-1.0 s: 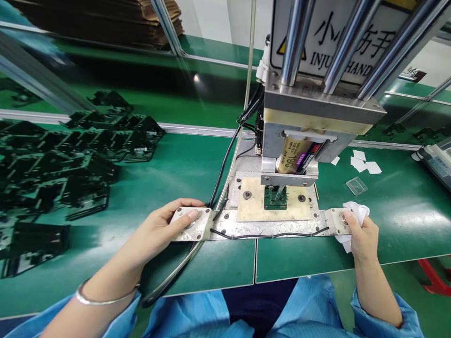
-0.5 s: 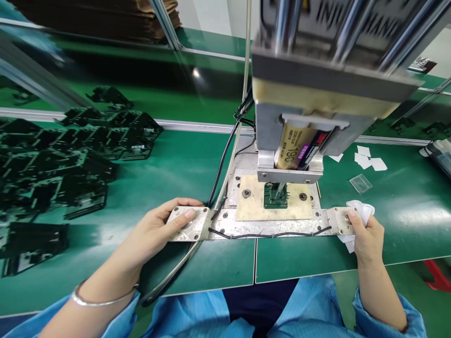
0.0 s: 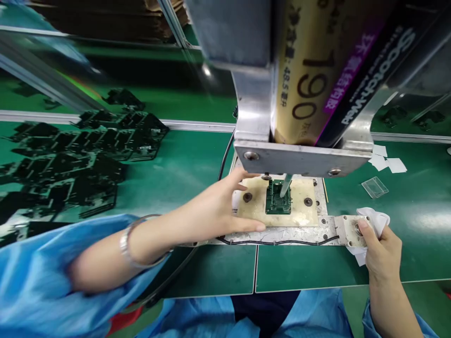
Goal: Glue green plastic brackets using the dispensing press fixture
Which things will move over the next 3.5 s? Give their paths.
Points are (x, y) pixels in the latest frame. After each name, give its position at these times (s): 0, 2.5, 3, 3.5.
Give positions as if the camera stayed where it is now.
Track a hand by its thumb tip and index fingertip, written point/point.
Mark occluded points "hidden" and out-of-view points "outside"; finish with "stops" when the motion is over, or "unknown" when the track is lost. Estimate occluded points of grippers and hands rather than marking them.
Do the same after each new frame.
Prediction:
green plastic bracket: hidden (185, 146) (193, 163) (188, 168)
left hand: (264, 223)/(257, 179) (199, 137)/(198, 122) (203, 150)/(188, 145) (193, 181)/(206, 156)

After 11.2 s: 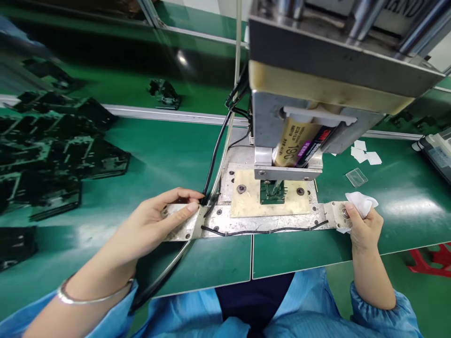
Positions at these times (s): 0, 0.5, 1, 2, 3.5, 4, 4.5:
green plastic bracket: (272, 192) (272, 192) (272, 192) (272, 187) (205, 79) (216, 95) (216, 95)
green plastic bracket: (164, 93) (164, 93) (164, 93) (164, 93) (164, 93) (152, 57) (249, 216)
left hand: (206, 203)/(202, 199) (203, 204)/(200, 199) (204, 207)/(201, 199) (278, 202)/(274, 178) (216, 81)/(207, 72) (191, 78)/(185, 79) (257, 220)/(259, 194)
right hand: (346, 203)/(349, 211) (346, 204)/(349, 209) (346, 204)/(349, 209) (345, 205)/(348, 207) (329, 160)/(341, 152) unknown

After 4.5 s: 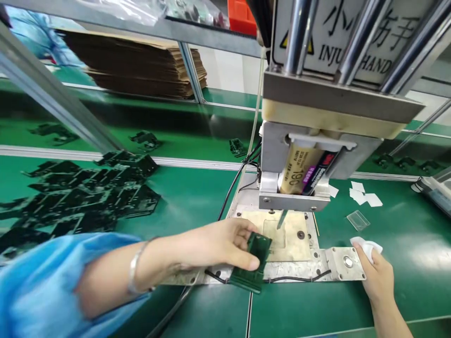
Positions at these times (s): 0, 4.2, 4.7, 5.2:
green plastic bracket: (253, 260) hidden (275, 233) (275, 233)
left hand: (259, 264)/(263, 236) (212, 262)/(224, 238) (208, 266)/(222, 240) (211, 251)/(221, 235)

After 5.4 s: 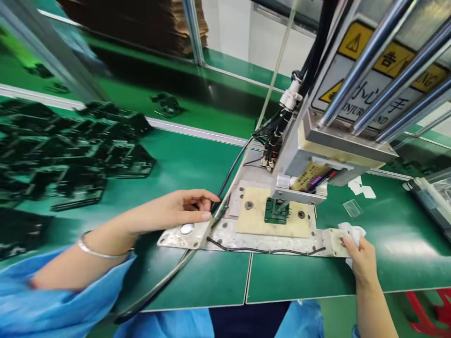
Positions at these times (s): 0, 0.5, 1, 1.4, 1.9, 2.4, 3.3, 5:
left hand: (214, 214)/(220, 204) (214, 217)/(219, 205) (214, 217)/(218, 204) (216, 217)/(218, 205) (215, 217)/(218, 205) (214, 216)/(217, 204) (232, 219)/(231, 184) unknown
right hand: (343, 236)/(341, 240) (342, 237)/(344, 244) (343, 237)/(345, 246) stops

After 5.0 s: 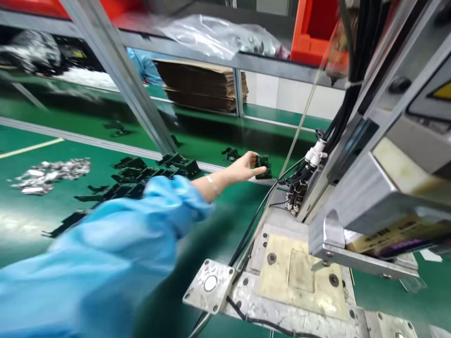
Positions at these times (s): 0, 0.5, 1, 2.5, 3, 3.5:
green plastic bracket: (230, 154) (240, 173) (253, 201) (303, 267) stops
white wiping cloth: hidden hidden (430, 331) (416, 324) stops

